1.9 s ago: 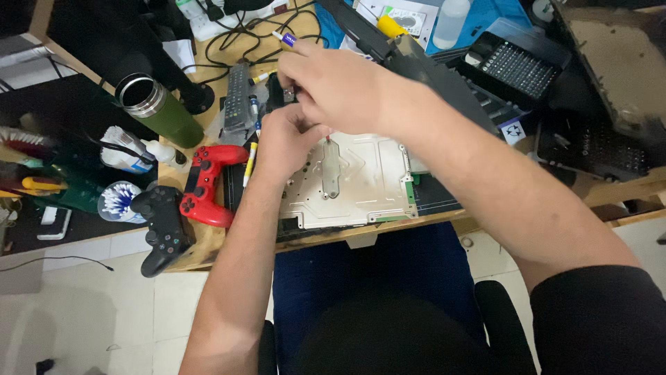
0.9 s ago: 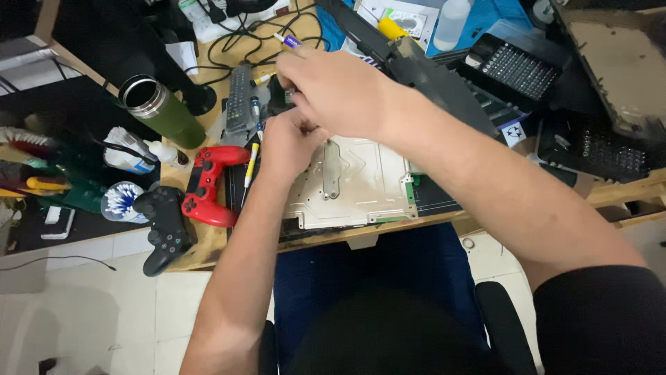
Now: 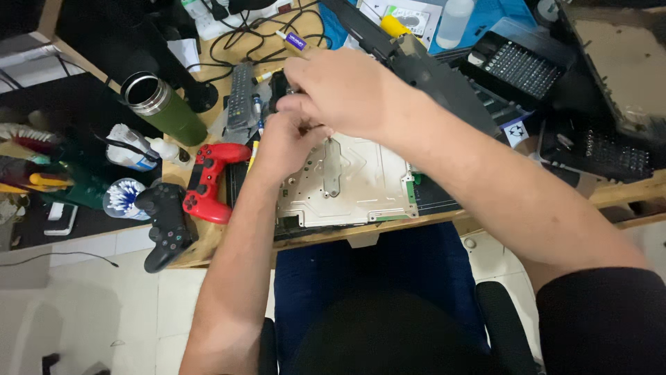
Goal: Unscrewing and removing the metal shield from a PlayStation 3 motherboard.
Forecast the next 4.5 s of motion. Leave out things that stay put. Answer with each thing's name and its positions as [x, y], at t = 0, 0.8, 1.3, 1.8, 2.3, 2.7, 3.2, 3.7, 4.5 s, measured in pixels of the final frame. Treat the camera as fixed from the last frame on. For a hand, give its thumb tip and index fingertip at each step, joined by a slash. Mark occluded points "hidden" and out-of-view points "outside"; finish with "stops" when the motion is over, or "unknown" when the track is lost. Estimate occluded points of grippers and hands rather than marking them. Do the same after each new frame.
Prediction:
left hand: [327, 131]/[325, 128] [329, 128]/[313, 132] [332, 128]/[337, 127] [338, 127]/[332, 135] [326, 127]/[316, 133] [325, 126]/[312, 132] [329, 127]/[312, 132] [327, 125]/[310, 131] [334, 122]/[303, 135]
right hand: [282, 103]/[308, 90] [306, 90]/[292, 73] [316, 98]/[290, 88] [306, 104]/[313, 86] [314, 104]/[292, 97] [316, 102]/[299, 95] [302, 84]/[302, 90] [321, 103]/[308, 92] [270, 89]/[313, 72]

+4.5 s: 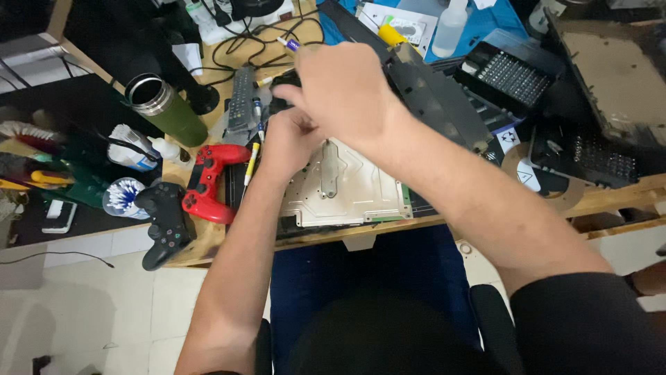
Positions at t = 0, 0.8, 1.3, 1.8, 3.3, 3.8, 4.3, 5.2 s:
red and yellow screwdriver: hidden [311, 103] [308, 93] hidden [344, 46] [334, 72] [319, 147] [315, 160]
left hand: [333, 125]/[302, 137] [332, 130]/[323, 135] [336, 131]/[326, 122] [338, 130]/[316, 134] [334, 125]/[328, 126] [330, 121]/[333, 114] [330, 185]/[331, 183] [330, 186]/[335, 181]
right hand: [272, 92]/[314, 76] [312, 118]/[314, 116] [308, 100]/[308, 68] [311, 94]/[313, 94] [334, 44]/[337, 29] [327, 75]/[323, 57] [315, 157]/[315, 147] [331, 167]/[310, 156]

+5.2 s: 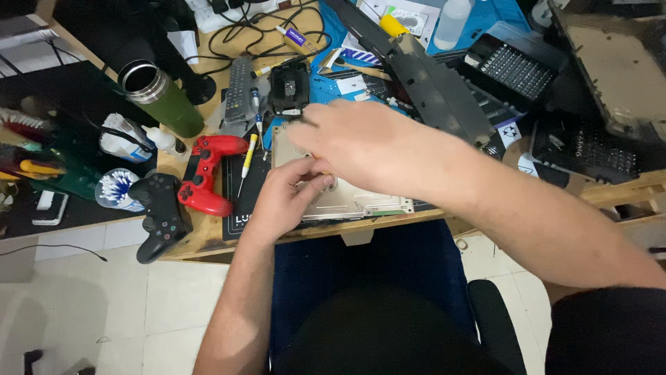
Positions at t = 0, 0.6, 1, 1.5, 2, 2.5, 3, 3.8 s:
left hand: [331, 179]/[335, 173] [324, 179]/[322, 173] [330, 178]/[310, 177] [329, 177]/[316, 180] [327, 178]/[331, 181] [334, 177]/[325, 171] [326, 179]/[320, 177] [335, 190]/[328, 160]
right hand: [333, 158]/[311, 147] [306, 166]/[298, 144] [293, 162]/[307, 142] [309, 157]/[314, 150] [301, 157]/[316, 151] [303, 150]/[319, 150] [302, 156]/[309, 139] [319, 144]/[305, 132]

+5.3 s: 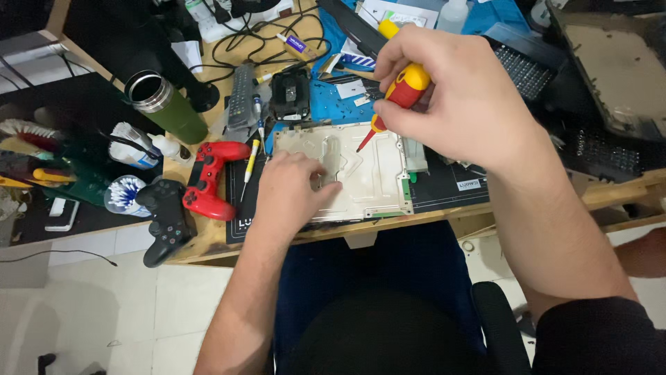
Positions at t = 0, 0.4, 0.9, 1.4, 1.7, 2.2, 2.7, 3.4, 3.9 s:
red and yellow screwdriver: [399, 101] [410, 99] [426, 96] [437, 92] [453, 88] [462, 98] [443, 227] [448, 205] [446, 225]
left hand: [339, 186]/[322, 179] [323, 173]/[308, 165] [328, 164]/[321, 158] [330, 126]/[319, 122] [346, 91]/[334, 85] [275, 126]/[282, 149] [283, 227]/[275, 227] [331, 230]/[314, 219] [280, 207]/[265, 197]
right hand: [382, 109]/[386, 80] [396, 108]/[399, 82] [407, 106]/[413, 78] [422, 100]/[426, 78] [437, 97]/[442, 78] [451, 84]/[464, 66] [412, 220]/[419, 205] [415, 202]/[426, 195] [409, 203]/[419, 204]

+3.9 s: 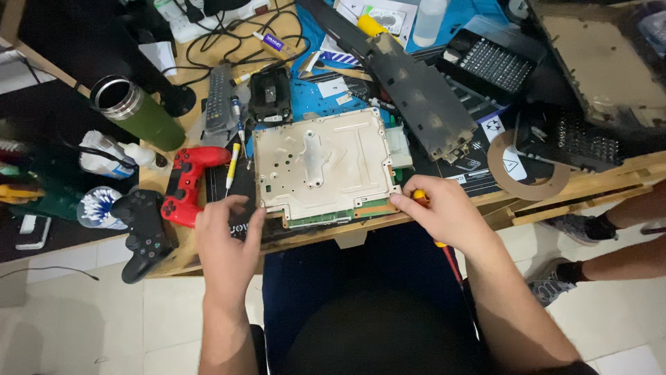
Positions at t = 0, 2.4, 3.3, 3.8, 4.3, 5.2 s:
red and yellow screwdriver: [431, 221] hidden [414, 214] [411, 217] [407, 218] [405, 218]
silver metal shield plate: [324, 161] hidden [616, 57] stops
green motherboard: [331, 214] [331, 214] [324, 172] stops
left hand: [261, 211]/[245, 201] [263, 225]/[259, 223] [283, 232]/[245, 200] [284, 234]/[251, 201] [298, 232]/[248, 202] [303, 228]/[249, 201]

